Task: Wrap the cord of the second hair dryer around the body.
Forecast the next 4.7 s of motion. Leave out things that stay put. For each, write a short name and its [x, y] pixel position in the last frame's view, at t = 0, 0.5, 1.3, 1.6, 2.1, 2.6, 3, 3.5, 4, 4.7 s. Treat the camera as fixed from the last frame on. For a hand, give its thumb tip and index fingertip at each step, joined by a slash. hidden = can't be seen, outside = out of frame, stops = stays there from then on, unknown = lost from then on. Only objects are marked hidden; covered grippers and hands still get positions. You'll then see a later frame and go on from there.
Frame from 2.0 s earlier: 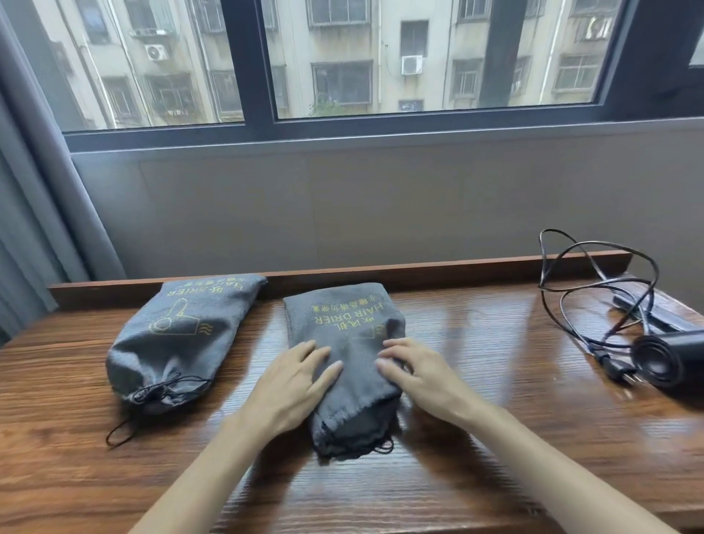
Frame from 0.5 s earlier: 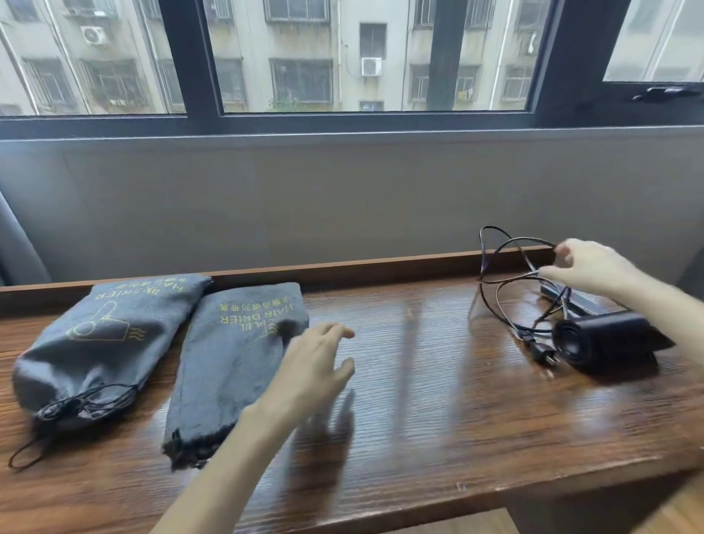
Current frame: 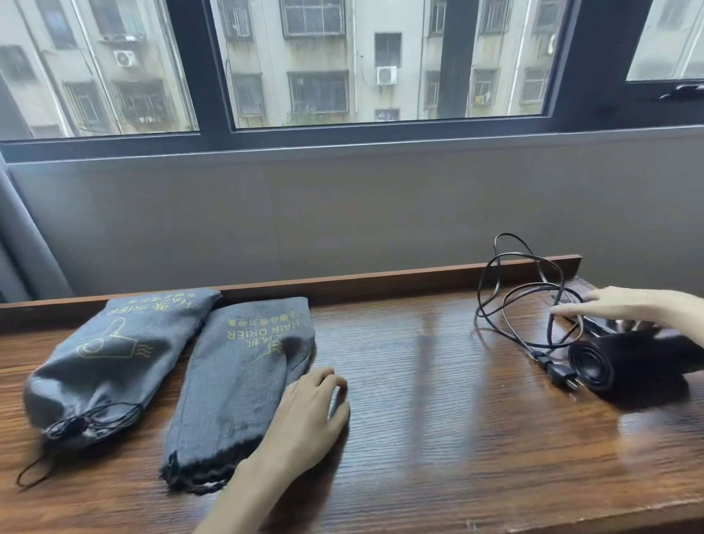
black hair dryer with cord: [627, 357] [568, 371] [410, 418] [409, 417] [405, 416] [286, 349] [230, 404] [233, 429] [224, 410] [232, 439]
left hand: [351, 397]/[351, 383] [354, 396]/[355, 378] [386, 374]/[367, 358] [389, 373]/[372, 364] [424, 452]/[440, 374] [271, 316]/[307, 312] [241, 373]/[258, 381] [270, 365]/[247, 328] [364, 321]/[365, 326] [336, 297]/[336, 303]
right hand: [580, 517]/[612, 506] [504, 335]/[530, 324] [400, 356]/[417, 356] [423, 375]/[432, 360] [449, 370]/[436, 360] [402, 318]/[424, 260] [357, 324]/[366, 328] [348, 331]/[355, 336] [505, 304]/[495, 297] [404, 338]/[410, 347]

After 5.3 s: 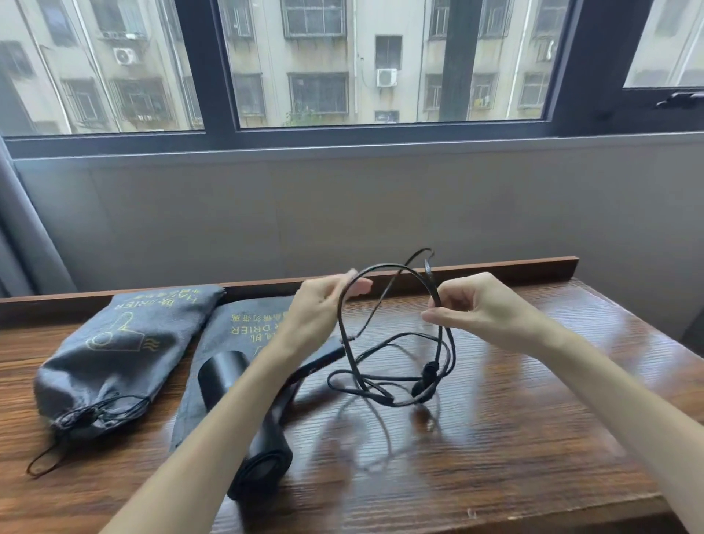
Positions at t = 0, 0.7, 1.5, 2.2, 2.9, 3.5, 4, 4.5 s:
black hair dryer with cord: [246, 418] [260, 423] [245, 403] [248, 416] [249, 415] [245, 405] stops
left hand: [354, 272]/[367, 289] [320, 245]/[334, 261] [385, 395]/[385, 394] [417, 350]/[411, 374] [415, 353]/[404, 378] [388, 326]/[380, 337] [388, 319]/[381, 333] [377, 313]/[374, 330]
right hand: [423, 316]/[437, 324] [461, 296]/[477, 293] [575, 245]/[566, 275] [520, 311]/[534, 306] [419, 333]/[421, 344] [437, 381]/[444, 381] [395, 372]/[408, 358] [455, 434]/[447, 429]

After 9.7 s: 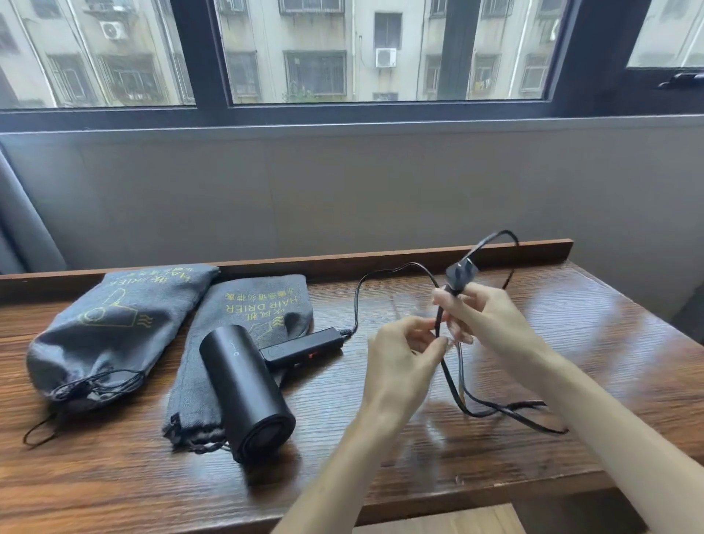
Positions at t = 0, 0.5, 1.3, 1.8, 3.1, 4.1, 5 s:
black hair dryer with cord: [246, 390] [247, 387] [250, 391] [245, 378] [277, 318] [253, 330] [258, 318]
left hand: [451, 332]/[445, 318] [322, 350]/[310, 334] [260, 326]/[205, 310] [261, 340]/[205, 314] [281, 278]/[269, 266] [237, 290]/[254, 291] [278, 285]/[264, 261]
right hand: [433, 293]/[436, 311] [474, 295]/[473, 297] [488, 303]/[488, 294] [310, 354]/[307, 314] [337, 290]/[346, 319] [378, 354]/[381, 355] [317, 356]/[329, 362]

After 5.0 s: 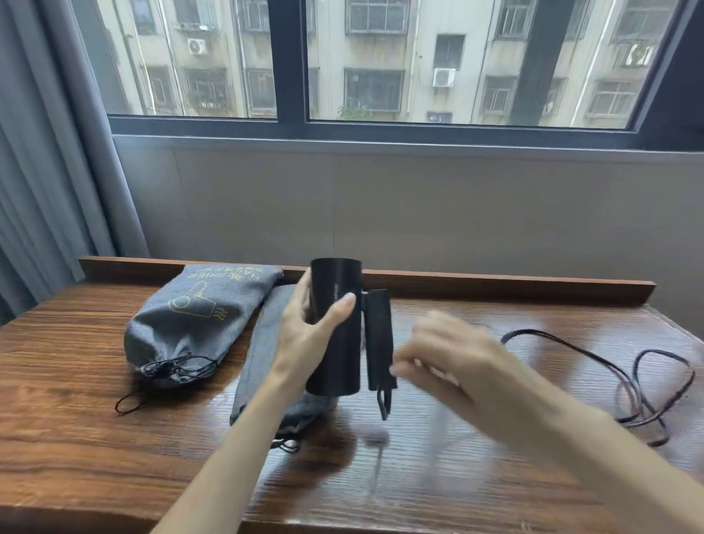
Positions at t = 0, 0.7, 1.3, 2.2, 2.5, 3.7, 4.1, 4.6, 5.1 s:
black hair dryer with cord: [339, 327] [374, 341] [345, 311] [352, 321] [376, 344] [361, 340] [307, 310] [322, 317] [363, 340]
left hand: [357, 297]/[341, 272] [379, 307]/[380, 295] [339, 274]/[341, 271] [368, 291]/[337, 262] [394, 319]/[369, 277] [364, 301]/[377, 309] [299, 277]/[327, 282] [325, 278]/[323, 282] [378, 307]/[367, 301]
right hand: [401, 373]/[408, 380] [396, 271]/[383, 268] [407, 351]/[411, 378] [424, 301]/[430, 307] [415, 274]/[416, 280] [410, 375]/[399, 400] [441, 408]/[463, 422] [452, 448]/[490, 456] [392, 355]/[406, 356]

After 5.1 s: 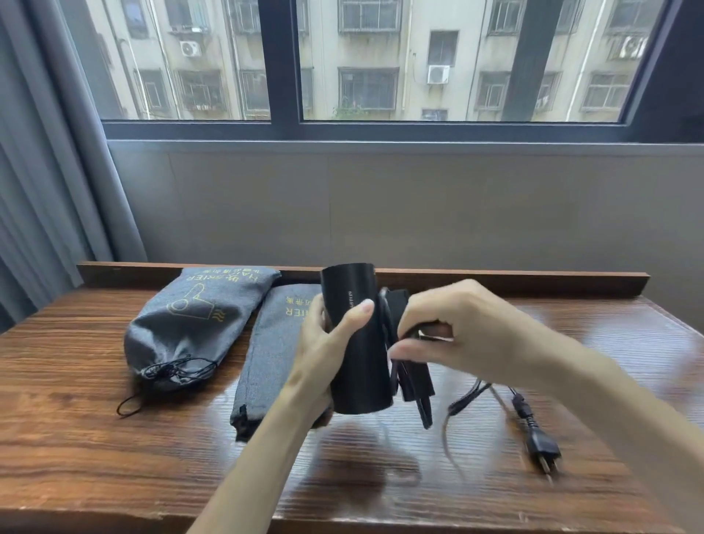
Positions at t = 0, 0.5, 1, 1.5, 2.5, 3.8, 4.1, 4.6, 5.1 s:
black hair dryer with cord: [359, 338] [377, 357] [349, 351] [328, 336] [293, 321] [356, 352] [356, 345] [329, 331] [326, 320]
left hand: [373, 305]/[363, 299] [389, 327]/[383, 311] [349, 313]/[369, 316] [319, 300]/[348, 308] [305, 287]/[287, 290] [347, 320]/[382, 341] [345, 310]/[378, 320] [313, 291]/[346, 299] [310, 283]/[342, 285]
right hand: [386, 351]/[401, 352] [399, 265]/[405, 274] [372, 292]/[395, 327] [387, 373]/[384, 384] [445, 376]/[468, 392] [382, 307]/[391, 326] [383, 329]/[399, 354] [417, 388]/[416, 372] [439, 339]/[457, 356]

